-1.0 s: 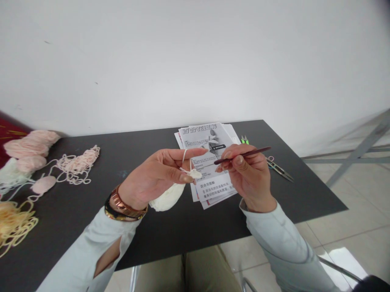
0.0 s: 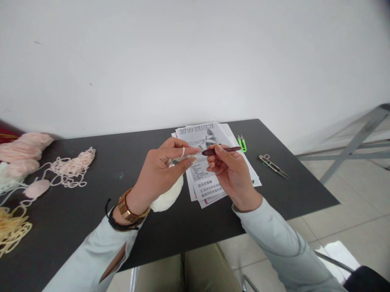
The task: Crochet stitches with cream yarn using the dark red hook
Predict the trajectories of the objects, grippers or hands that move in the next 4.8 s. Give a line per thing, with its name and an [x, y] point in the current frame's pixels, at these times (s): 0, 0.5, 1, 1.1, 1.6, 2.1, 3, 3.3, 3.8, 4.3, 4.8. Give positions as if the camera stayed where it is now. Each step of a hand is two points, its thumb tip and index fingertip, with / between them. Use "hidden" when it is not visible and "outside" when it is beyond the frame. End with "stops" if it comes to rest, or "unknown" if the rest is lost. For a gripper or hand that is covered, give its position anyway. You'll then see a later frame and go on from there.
dark red crochet hook: [217, 151] [217, 153] [213, 177] [220, 172] [228, 157] [232, 155] [222, 151] [220, 152] [218, 154] [222, 161] [224, 161]
left hand: [196, 159]/[201, 150] [197, 158]/[186, 134] [195, 157]/[192, 139] [194, 157]/[192, 138] [193, 155]/[189, 135] [193, 161]/[193, 142] [199, 160]/[194, 141] [198, 157]/[191, 137] [201, 159]/[195, 142] stops
right hand: [216, 145]/[211, 148] [216, 147]/[210, 147] [207, 176]/[199, 168] [210, 170]/[205, 166] [223, 155]/[221, 151] [230, 152]/[224, 151] [222, 145]/[215, 145] [215, 149]/[212, 147] [207, 153]/[209, 150] [199, 158]/[200, 154] [199, 159]/[202, 154]

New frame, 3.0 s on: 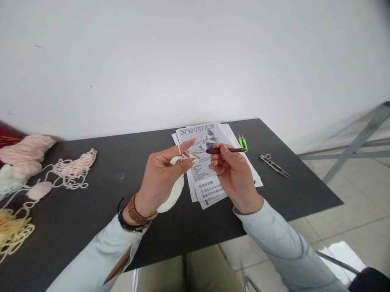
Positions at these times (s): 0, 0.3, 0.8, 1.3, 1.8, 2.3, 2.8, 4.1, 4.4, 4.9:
dark red crochet hook: [222, 151] [219, 153] [218, 155] [221, 161] [223, 161] [227, 162] [237, 160] [233, 163] [231, 158] [223, 155]
cream crochet piece: [188, 160] [188, 158] [190, 161] [193, 163] [195, 163] [197, 163] [198, 162] [201, 166] [202, 163] [196, 160]
left hand: [198, 160]/[194, 141] [198, 157]/[190, 138] [200, 160]/[195, 143] [197, 159]/[194, 143] [195, 157]/[194, 144] [195, 157]/[194, 144] [189, 159]/[193, 143] [201, 166]/[192, 127] [200, 165]/[192, 131] [199, 162]/[185, 128]
right hand: [221, 145]/[214, 145] [214, 150]/[212, 148] [206, 154]/[209, 150] [198, 158]/[200, 154] [199, 159]/[201, 155] [200, 159]/[203, 156] [213, 157]/[216, 153] [206, 165]/[208, 160] [217, 151]/[212, 148] [216, 151]/[213, 150]

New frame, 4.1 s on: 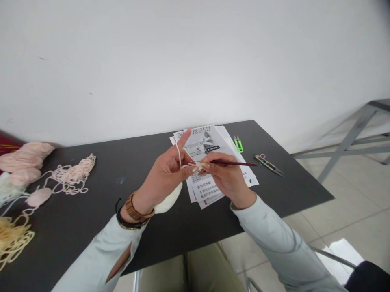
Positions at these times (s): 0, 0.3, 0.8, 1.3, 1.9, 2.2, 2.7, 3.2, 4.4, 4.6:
dark red crochet hook: [227, 163] [225, 158] [218, 155] [217, 153] [218, 155] [209, 174] [217, 153] [223, 152] [227, 152] [227, 152]
cream crochet piece: [198, 166] [199, 164] [193, 161] [193, 162] [184, 163] [186, 161] [190, 162] [193, 170] stops
left hand: [198, 166]/[188, 131] [196, 165]/[189, 134] [196, 163]/[182, 131] [197, 163]/[177, 131] [194, 160]/[178, 134] [194, 161]/[184, 138] [194, 163]/[188, 136] [199, 171]/[193, 145] [199, 169]/[186, 143] [200, 170]/[187, 143]
right hand: [202, 166]/[204, 161] [212, 152]/[208, 150] [211, 152]/[208, 152] [212, 150]/[206, 150] [207, 153]/[207, 150] [202, 175]/[195, 167] [214, 151]/[208, 150] [222, 149]/[216, 154] [225, 149]/[219, 154] [226, 148]/[220, 153]

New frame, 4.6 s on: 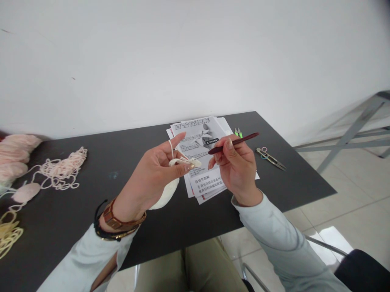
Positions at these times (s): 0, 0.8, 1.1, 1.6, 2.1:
dark red crochet hook: [229, 144] [236, 159] [226, 174] [214, 189] [213, 185]
cream crochet piece: [191, 163] [185, 162] [183, 162] [183, 158] [180, 160]
left hand: [198, 164]/[184, 135] [198, 162]/[182, 133] [192, 161]/[178, 133] [189, 158]/[175, 133] [190, 157]/[168, 126]
right hand: [227, 140]/[220, 146] [220, 158]/[213, 159] [204, 171]/[200, 170] [198, 180]/[192, 177] [202, 179]/[191, 171]

